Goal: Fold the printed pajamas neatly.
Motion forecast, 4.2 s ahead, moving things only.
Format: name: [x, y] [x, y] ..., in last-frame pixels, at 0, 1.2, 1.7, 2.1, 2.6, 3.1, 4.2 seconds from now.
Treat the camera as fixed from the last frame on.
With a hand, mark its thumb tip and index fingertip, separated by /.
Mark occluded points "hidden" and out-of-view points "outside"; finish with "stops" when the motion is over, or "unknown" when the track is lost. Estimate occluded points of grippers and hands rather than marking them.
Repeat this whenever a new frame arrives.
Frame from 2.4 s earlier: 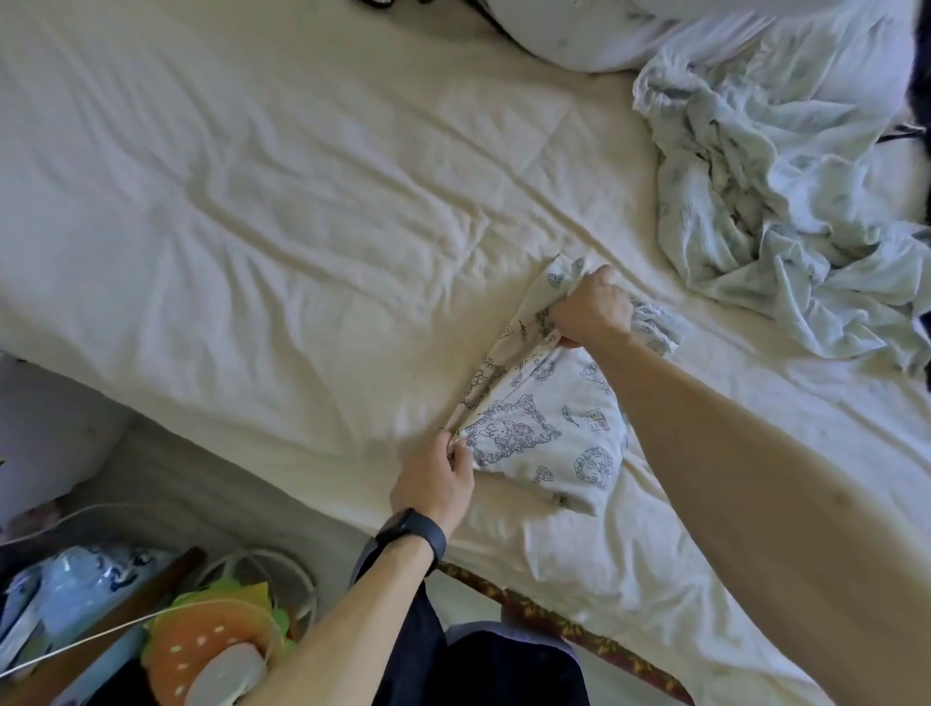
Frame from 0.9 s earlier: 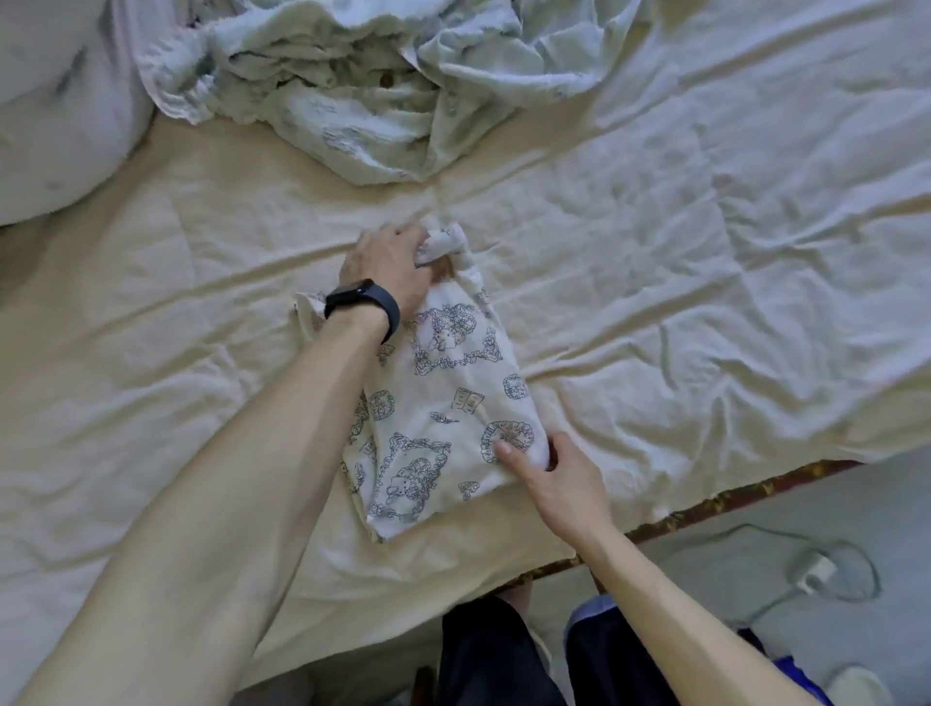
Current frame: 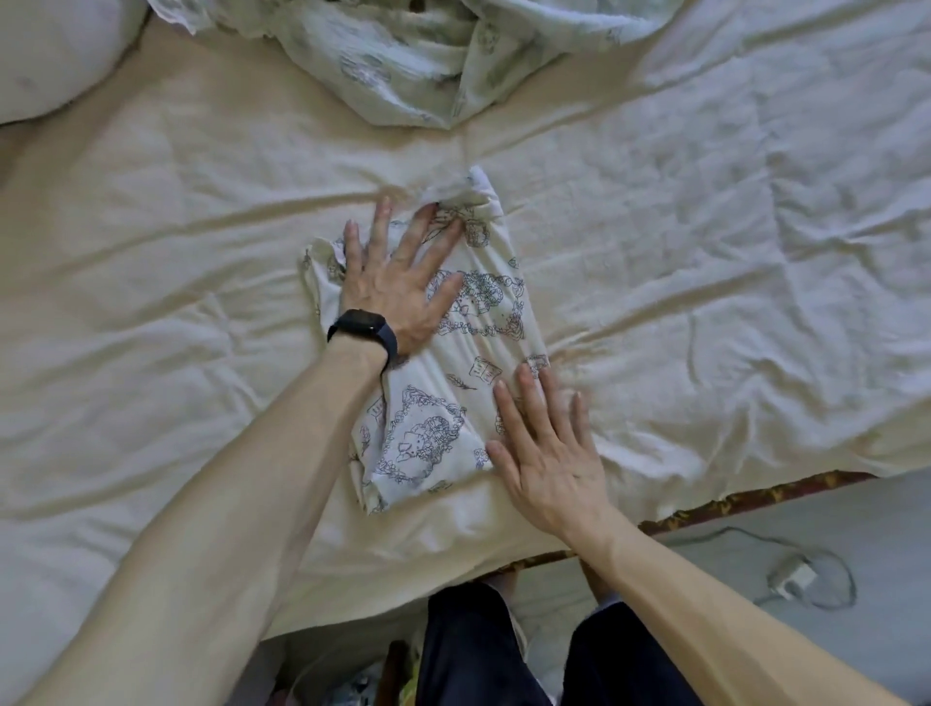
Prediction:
white printed pajamas: [433, 349] [565, 388] [580, 391] [585, 390] [586, 391] [577, 401] [593, 399]
left hand: [457, 275]/[452, 222] [511, 430]/[443, 436] [459, 340]/[406, 323] [584, 383]/[567, 322] [517, 427]/[434, 406] [519, 465]/[467, 474] [478, 354]/[435, 334]
right hand: [493, 440]/[505, 383] [686, 323]/[701, 327] [721, 433]/[735, 410] [621, 342]/[637, 284] [688, 395]/[704, 386] [694, 449]/[697, 452] [664, 297]/[681, 287]

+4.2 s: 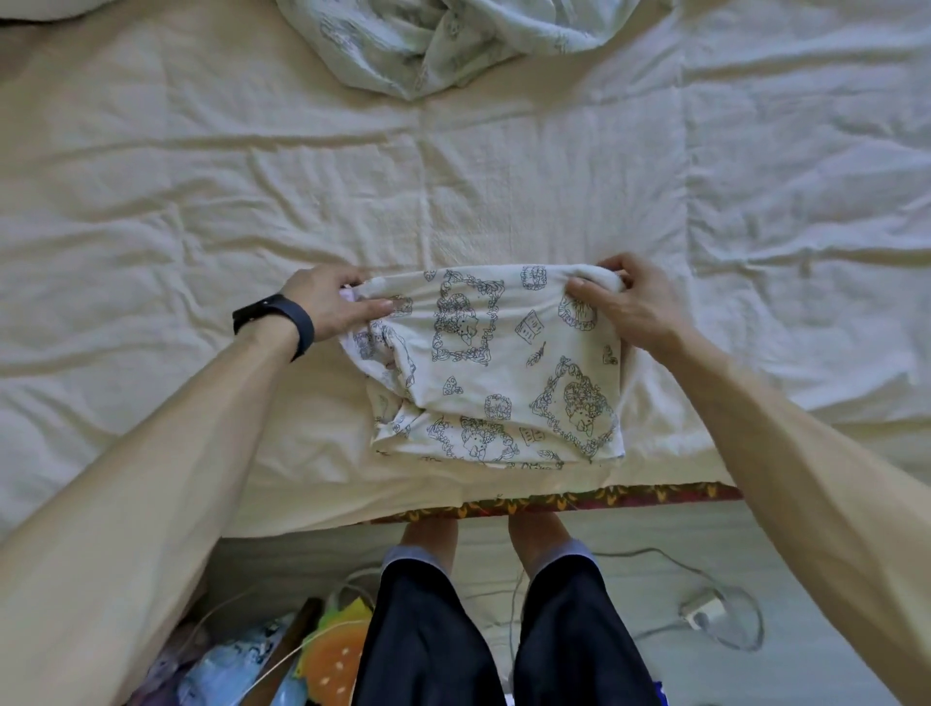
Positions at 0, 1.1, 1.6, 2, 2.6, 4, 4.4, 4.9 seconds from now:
white printed pajamas: [495, 364] [483, 350] [426, 373] [417, 366] [415, 369] hidden outside outside
left hand: [397, 302]/[370, 283] [584, 430]/[559, 378] [387, 438]/[395, 449] [371, 440]/[347, 422] [402, 297]/[414, 256] unknown
right hand: [566, 280]/[589, 277] [578, 300]/[604, 289] [386, 280]/[399, 294] [355, 248]/[359, 256] [428, 420]/[438, 398] unknown

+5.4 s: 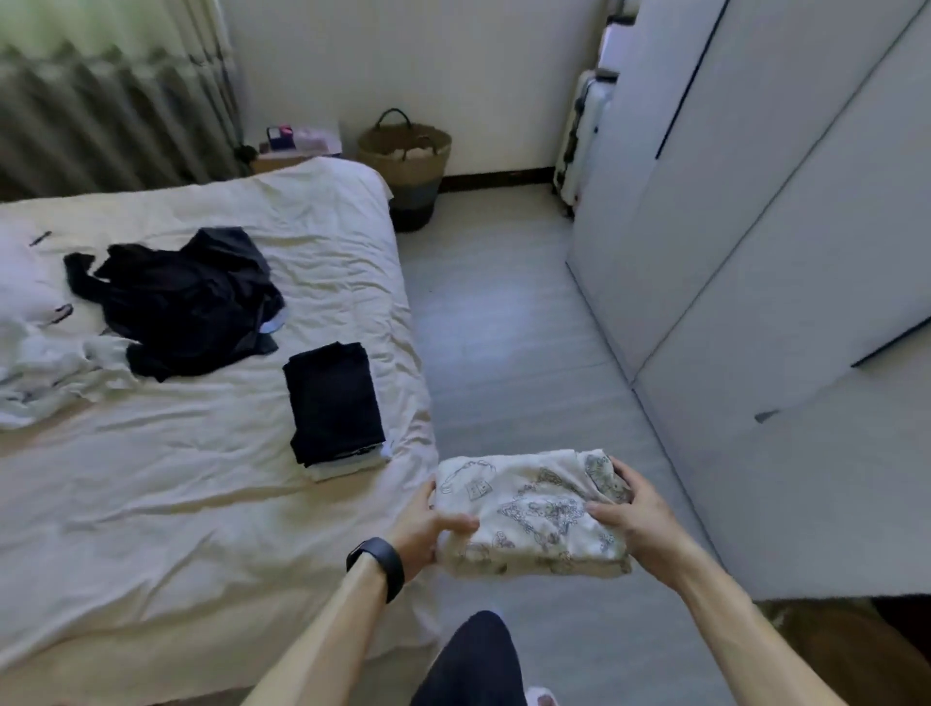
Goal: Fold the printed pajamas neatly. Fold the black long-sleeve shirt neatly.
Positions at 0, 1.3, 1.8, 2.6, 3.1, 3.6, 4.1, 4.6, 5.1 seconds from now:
white printed pajamas: [532, 512] [330, 395] stops
black long-sleeve shirt: [167, 310] [167, 310] [167, 310] [167, 310] [167, 310] [167, 310] [167, 310] [167, 310] [215, 334]
left hand: [479, 532]/[469, 481] [326, 388]/[291, 395] [346, 391]/[307, 406] [363, 447]/[313, 430] [71, 703]/[10, 691] outside outside [11, 472]/[21, 443] [87, 481]/[76, 454]
right hand: [591, 519]/[593, 470] [323, 346]/[318, 334] [312, 392]/[287, 392] [288, 361]/[269, 352] [194, 579]/[165, 567] [70, 586]/[51, 555] outside [54, 435]/[76, 411] [169, 379]/[183, 357]

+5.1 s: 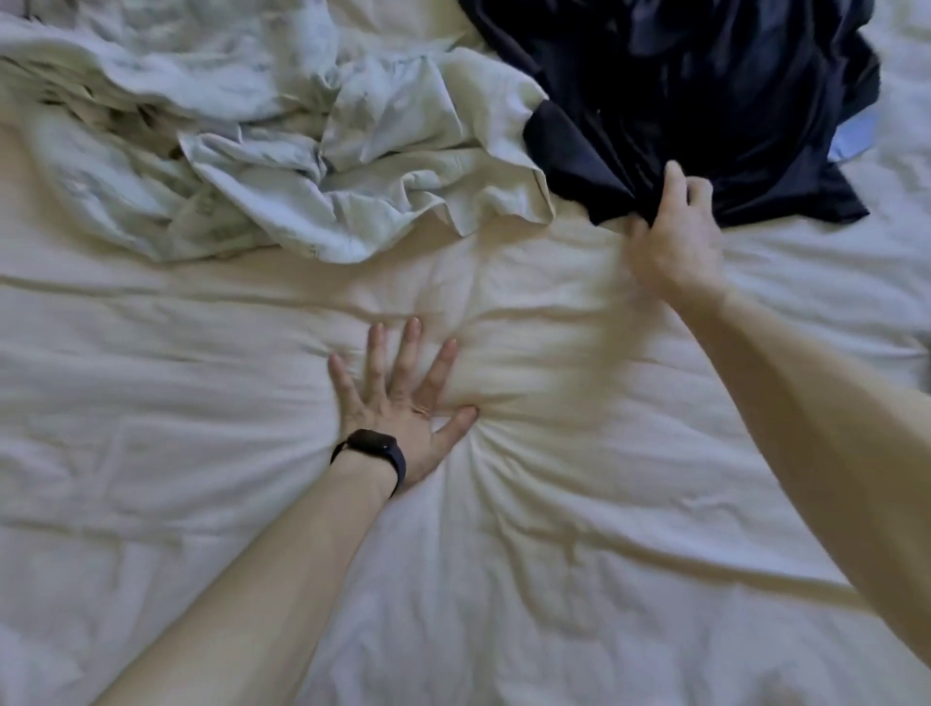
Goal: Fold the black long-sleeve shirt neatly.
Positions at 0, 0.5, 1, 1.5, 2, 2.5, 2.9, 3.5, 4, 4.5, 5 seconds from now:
black long-sleeve shirt: [669, 116] [700, 12] hidden hidden hidden hidden hidden hidden hidden hidden hidden
left hand: [471, 405]/[442, 335] [445, 415]/[437, 341] unknown
right hand: [633, 218]/[668, 169] outside unknown

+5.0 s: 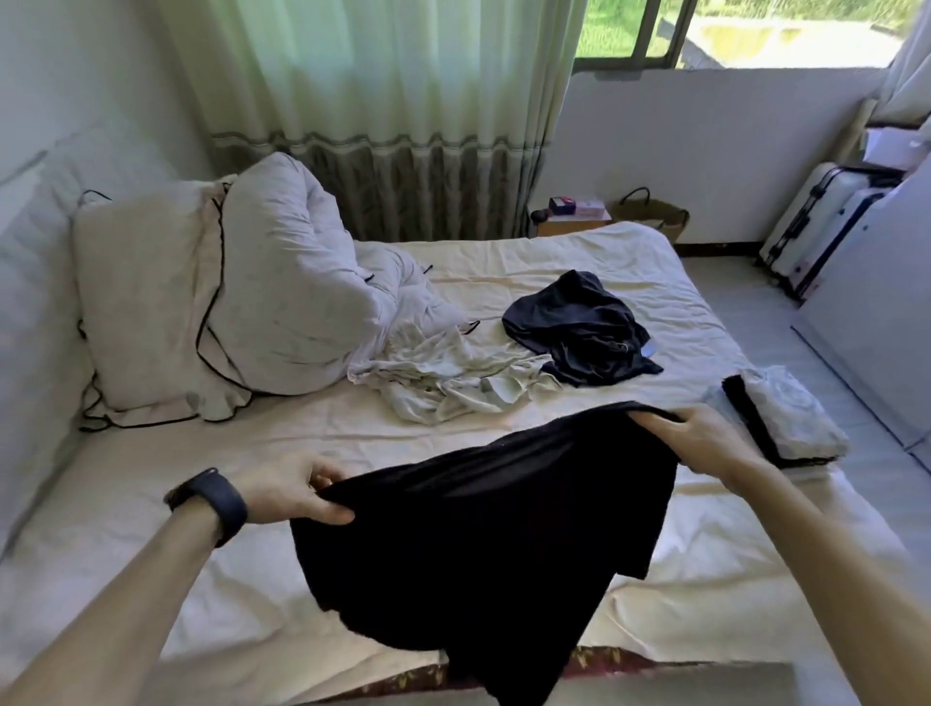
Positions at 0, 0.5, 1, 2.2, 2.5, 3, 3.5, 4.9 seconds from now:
black long-sleeve shirt: [495, 539] [447, 653] [510, 659] [433, 505] [441, 527] [435, 517] [425, 515] [423, 516]
left hand: [352, 516]/[354, 507] [312, 549]/[291, 585] [303, 564]/[296, 574] [352, 413]/[350, 424] [372, 462]/[360, 449] [350, 448]/[346, 453] [342, 479]/[320, 479] [340, 465]/[338, 465]
right hand: [629, 404]/[663, 445] [656, 528]/[655, 540] [716, 504]/[752, 554] [507, 415]/[523, 403] [490, 463]/[507, 446] [392, 442]/[404, 431] [377, 445]/[392, 425] [383, 434]/[401, 431]

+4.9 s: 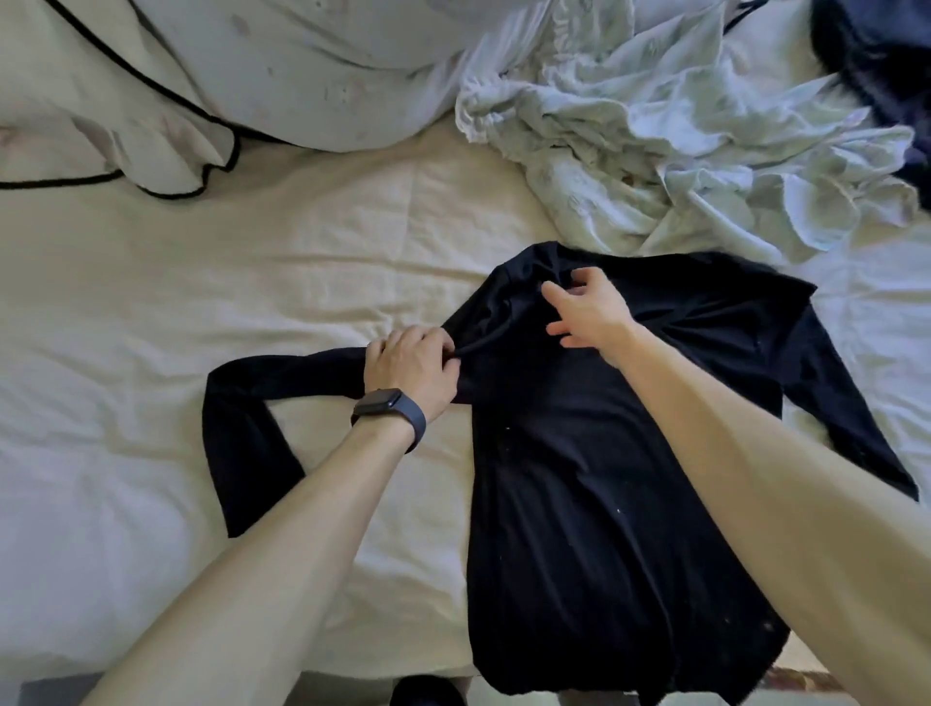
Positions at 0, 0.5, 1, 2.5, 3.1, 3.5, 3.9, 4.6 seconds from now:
black long-sleeve shirt: [618, 473] [609, 454] [604, 449] [610, 483] [611, 490] [618, 517] [626, 520] [608, 498]
left hand: [457, 348]/[448, 339] [412, 343]/[407, 311] [513, 610]/[489, 612] [419, 675]/[425, 692] outside outside outside outside
right hand: [546, 286]/[570, 276] [559, 275]/[574, 254] [725, 653]/[749, 640] outside outside outside outside outside

